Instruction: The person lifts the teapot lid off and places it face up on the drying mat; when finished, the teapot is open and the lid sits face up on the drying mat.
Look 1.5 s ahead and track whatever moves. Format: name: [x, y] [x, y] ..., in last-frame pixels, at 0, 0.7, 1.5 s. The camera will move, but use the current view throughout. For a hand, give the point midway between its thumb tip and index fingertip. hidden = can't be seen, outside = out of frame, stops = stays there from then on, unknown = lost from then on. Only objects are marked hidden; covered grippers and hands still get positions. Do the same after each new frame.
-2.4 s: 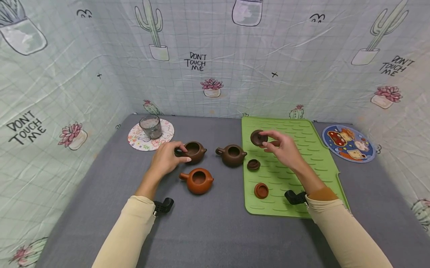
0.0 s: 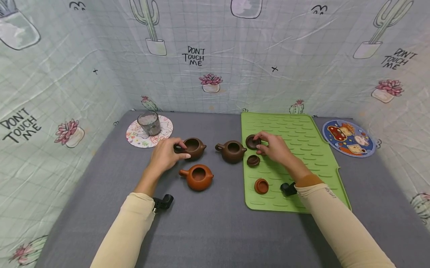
left hand: [186, 153] [187, 153] [190, 141]
right hand: [255, 144] [254, 142] [272, 142]

